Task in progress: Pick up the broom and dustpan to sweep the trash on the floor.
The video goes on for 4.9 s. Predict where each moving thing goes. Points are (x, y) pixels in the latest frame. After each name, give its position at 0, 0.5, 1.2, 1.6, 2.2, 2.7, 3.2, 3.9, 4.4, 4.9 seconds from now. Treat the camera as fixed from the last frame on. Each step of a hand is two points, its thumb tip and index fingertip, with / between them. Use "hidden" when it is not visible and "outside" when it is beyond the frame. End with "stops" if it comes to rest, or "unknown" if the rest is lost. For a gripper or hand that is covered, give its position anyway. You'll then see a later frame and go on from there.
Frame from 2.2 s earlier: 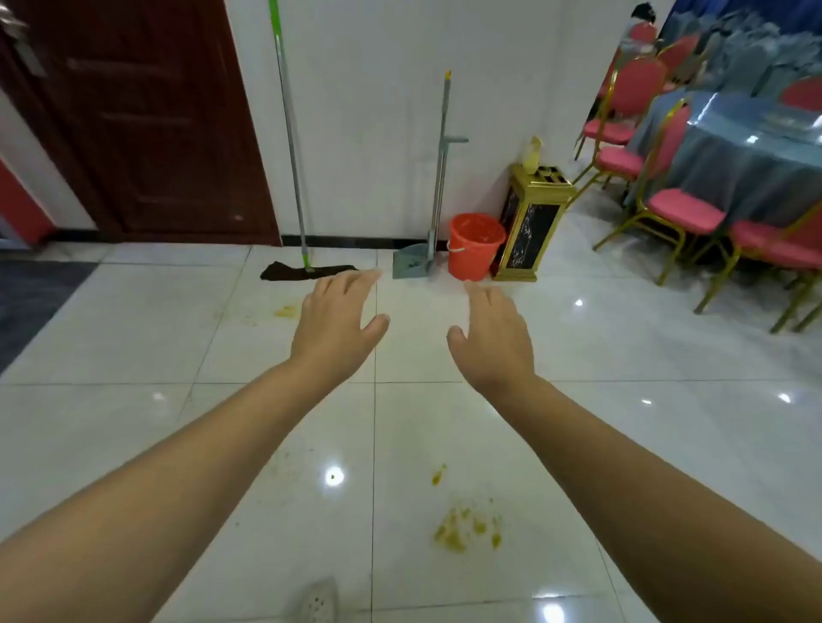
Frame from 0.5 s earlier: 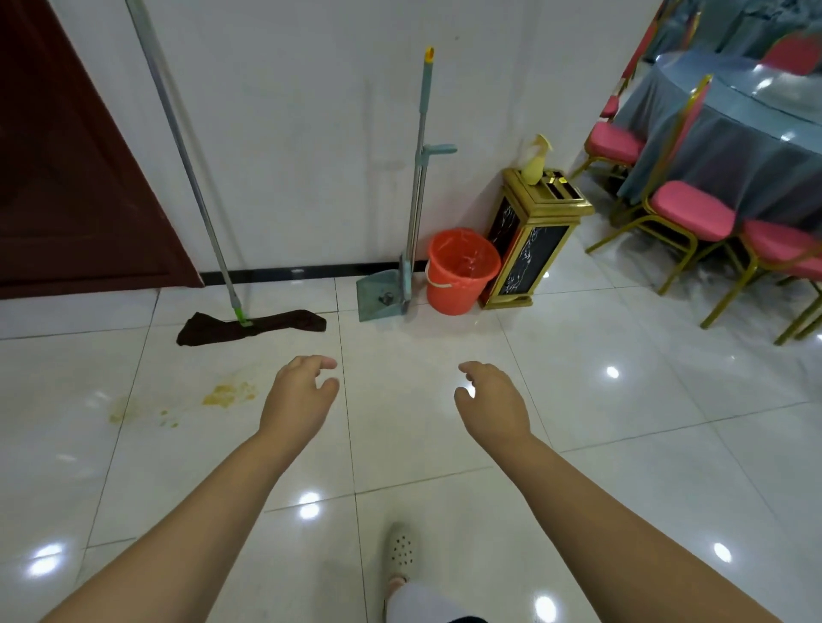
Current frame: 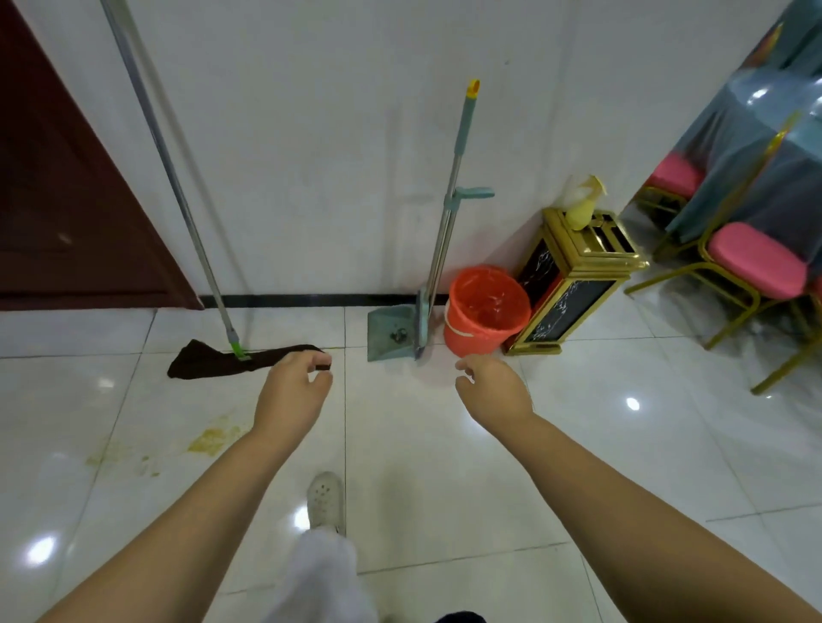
teal broom with yellow handle tip: (443, 231) (443, 231) (443, 231) (434, 232) (406, 239) (351, 290) (286, 349) (249, 425) (212, 498) (254, 529)
teal long-handled dustpan: (393, 331) (393, 331) (393, 331) (439, 223) (431, 239) (434, 286) (358, 398) (323, 544) outside outside
left hand: (323, 368)/(328, 355) (344, 223)/(353, 218) (432, 182)/(435, 179) (434, 199)/(441, 192) (416, 226)/(423, 216) (402, 248)/(411, 258) (342, 335)/(359, 335) (280, 441)/(307, 433) (239, 613)/(281, 578) outside
right hand: (462, 375)/(457, 361) (436, 239)/(430, 247) (480, 175)/(473, 175) (481, 187)/(472, 184) (447, 209)/(451, 210) (415, 258)/(416, 262) (325, 269)/(328, 293) (277, 405)/(271, 403) (270, 485)/(278, 497) (285, 520)/(279, 527)

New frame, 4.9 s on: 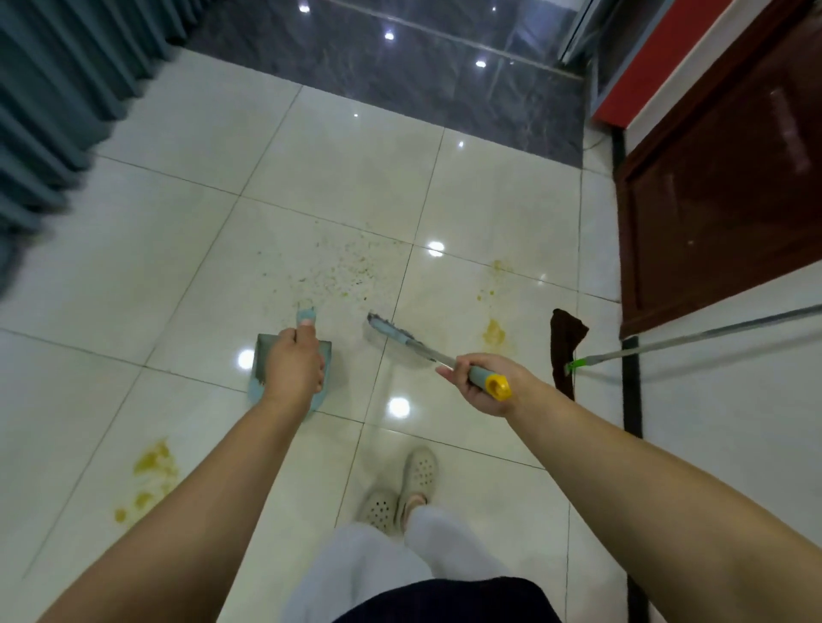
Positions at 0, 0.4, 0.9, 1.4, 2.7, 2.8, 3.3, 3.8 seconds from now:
teal broom with yellow handle tip: (434, 356) (444, 310) (414, 274) (451, 252) (380, 175) (396, 171) (378, 182) (362, 167)
teal long-handled dustpan: (270, 360) (292, 322) (326, 291) (318, 243) (252, 157) (260, 155) (272, 149) (266, 131)
left hand: (304, 316)/(320, 342) (317, 304)/(334, 328) (331, 284)/(346, 305) (334, 219)/(339, 244) (260, 135)/(271, 161) (261, 135)/(273, 160) (264, 133)/(276, 160) (267, 107)/(280, 129)
right hand: (455, 369)/(451, 363) (450, 320)/(444, 320) (407, 284)/(411, 279) (457, 254)/(460, 250) (381, 193)/(378, 188) (396, 187)/(392, 181) (377, 198)/(375, 195) (374, 181)/(372, 180)

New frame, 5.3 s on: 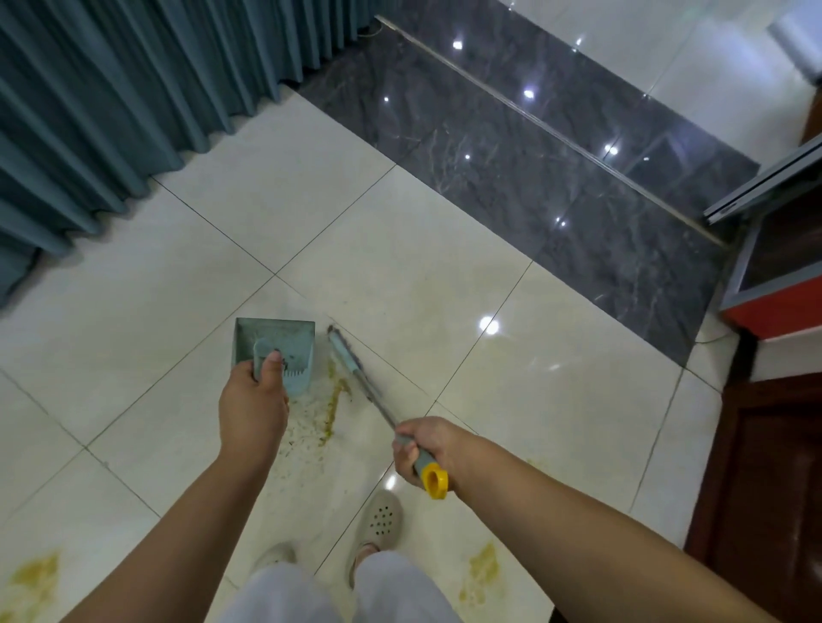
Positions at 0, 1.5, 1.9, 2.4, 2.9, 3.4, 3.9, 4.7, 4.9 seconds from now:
teal broom with yellow handle tip: (383, 409) (324, 460) (276, 575) (278, 516) (314, 433) (288, 535) (293, 424) (229, 474) (225, 501)
teal long-handled dustpan: (277, 351) (131, 460) (4, 576) outside (29, 531) (37, 548) outside outside outside
pile of yellowish crumbs: (331, 409) (331, 409) (299, 456) (270, 454) stops
left hand: (270, 349)/(279, 375) (110, 472)/(132, 493) outside/(8, 605) outside (4, 537)/(27, 551) outside/(24, 561) outside outside outside
right hand: (393, 438)/(399, 443) (342, 498)/(342, 497) (310, 612)/(306, 622) (309, 544)/(308, 554) (338, 461)/(340, 467) (325, 563)/(327, 563) (311, 439)/(313, 446) (259, 491)/(257, 488) (260, 515)/(263, 509)

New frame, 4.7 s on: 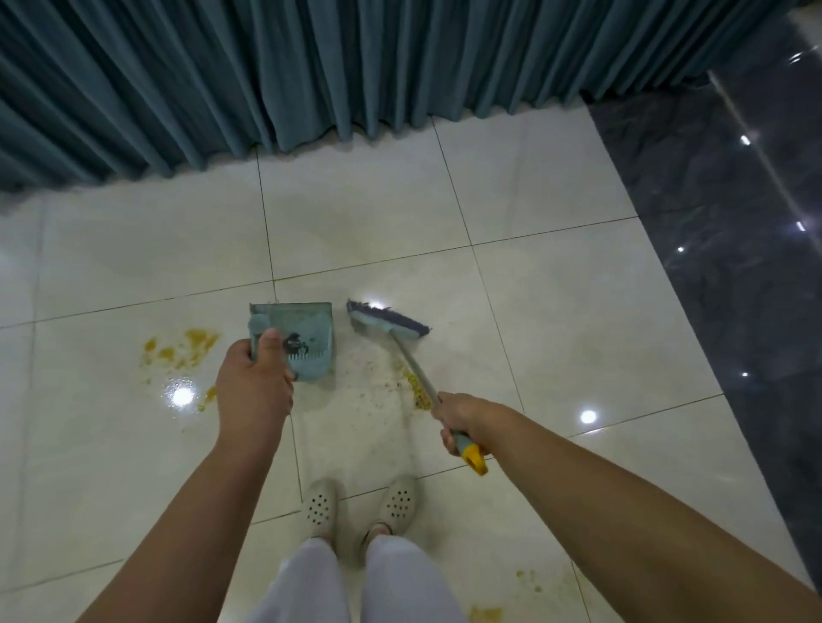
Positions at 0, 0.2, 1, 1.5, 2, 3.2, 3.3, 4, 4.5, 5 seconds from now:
teal broom with yellow handle tip: (421, 380) (414, 399) (361, 304) (357, 386) (447, 430) (499, 394) (518, 374) (463, 458) (516, 494) (340, 500)
teal long-handled dustpan: (295, 338) (285, 334) (184, 333) (181, 373) (240, 371) (329, 370) (337, 365) (337, 366) (319, 391) (167, 406)
pile of yellowish crumbs: (416, 389) (416, 389) (416, 389) (416, 389) (414, 402) (416, 398) (416, 398) (416, 398) (416, 398) (377, 400)
left hand: (267, 327)/(282, 351) (259, 319)/(271, 347) (152, 344)/(171, 366) (148, 368)/(167, 395) (204, 357)/(223, 379) (296, 359)/(309, 381) (303, 356)/(316, 377) (328, 354)/(334, 378) (290, 379)/(298, 404) (148, 389)/(151, 420)
right hand: (439, 411)/(430, 407) (437, 430)/(431, 427) (373, 326)/(375, 328) (395, 410)/(385, 398) (490, 455)/(477, 440) (540, 433)/(529, 415) (546, 407)/(538, 393) (490, 508)/(484, 490) (524, 527)/(524, 535) (330, 539)/(325, 543)

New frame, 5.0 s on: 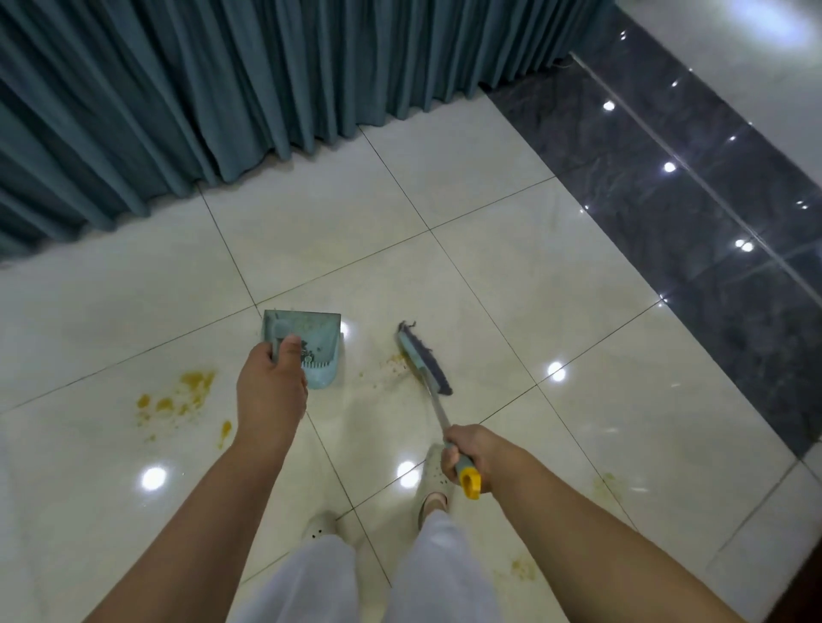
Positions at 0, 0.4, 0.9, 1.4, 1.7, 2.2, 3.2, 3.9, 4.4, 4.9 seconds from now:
teal broom with yellow handle tip: (439, 411) (383, 426) (244, 391) (223, 347) (290, 355) (343, 420) (153, 428) (296, 492) (241, 591) (386, 475)
teal long-handled dustpan: (306, 343) (151, 361) outside (5, 413) (79, 393) (104, 371) outside (14, 440) (56, 463) (217, 430)
pile of yellowish crumbs: (408, 364) (377, 380) (394, 374) stops
left hand: (288, 332)/(296, 358) (132, 354)/(150, 382) outside/(11, 417) (3, 419)/(32, 438) (53, 390)/(82, 413) (61, 367)/(87, 399) outside outside (42, 429)/(44, 469) (189, 408)/(196, 438)
right hand: (443, 442)/(440, 447) (395, 462)/(395, 469) (269, 413)/(270, 412) (249, 334)/(247, 337) (321, 344)/(321, 341) (377, 421)/(377, 423) (189, 408)/(187, 408) (326, 498)/(328, 502) (286, 604)/(285, 615) (423, 484)/(428, 489)

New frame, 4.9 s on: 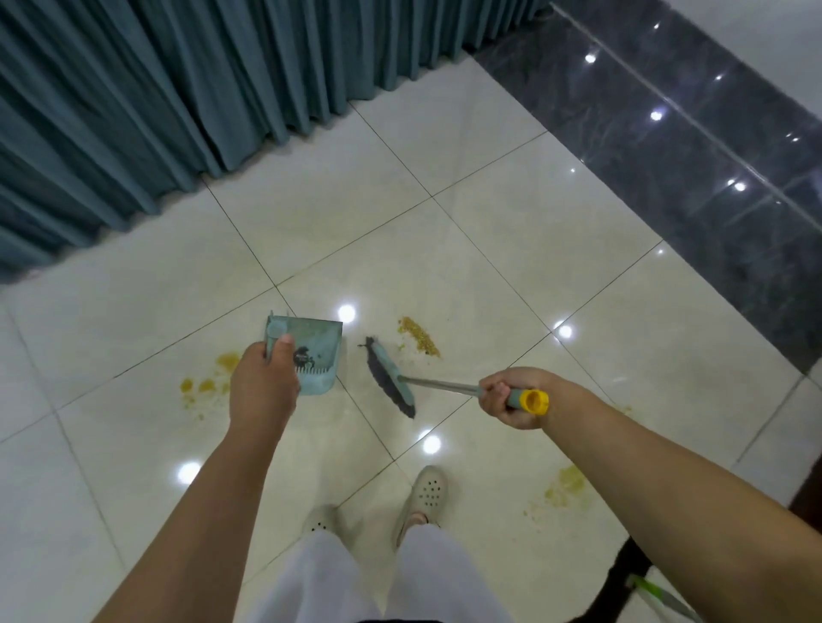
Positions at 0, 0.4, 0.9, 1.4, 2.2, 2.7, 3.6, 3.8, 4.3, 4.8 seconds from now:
teal broom with yellow handle tip: (446, 385) (493, 338) (518, 309) (494, 337) (362, 257) (388, 256) (453, 316) (465, 308) (446, 336) (454, 316)
teal long-handled dustpan: (307, 351) (370, 320) (379, 275) (338, 209) (288, 202) (302, 198) (368, 298) (379, 309) (382, 315) (378, 317)
pile of yellowish crumbs: (419, 337) (419, 337) (419, 337) (419, 337) (400, 317) (406, 319) (406, 319) (406, 319) (388, 337) (370, 356)
left hand: (283, 333)/(291, 358) (343, 305)/(351, 326) (363, 249)/(369, 275) (325, 188)/(320, 210) (281, 182)/(272, 201) (299, 176)/(289, 193) (350, 272)/(344, 295) (360, 284)/(354, 308) (357, 288)/(351, 309) (349, 302)/(341, 324)
right hand: (478, 389)/(484, 391) (520, 333)/(525, 336) (559, 317)/(564, 320) (500, 349)/(500, 350) (350, 262)/(350, 263) (387, 269)/(386, 267) (466, 344)/(462, 340) (471, 330)/(471, 332) (469, 357)/(463, 360) (489, 337)/(479, 331)

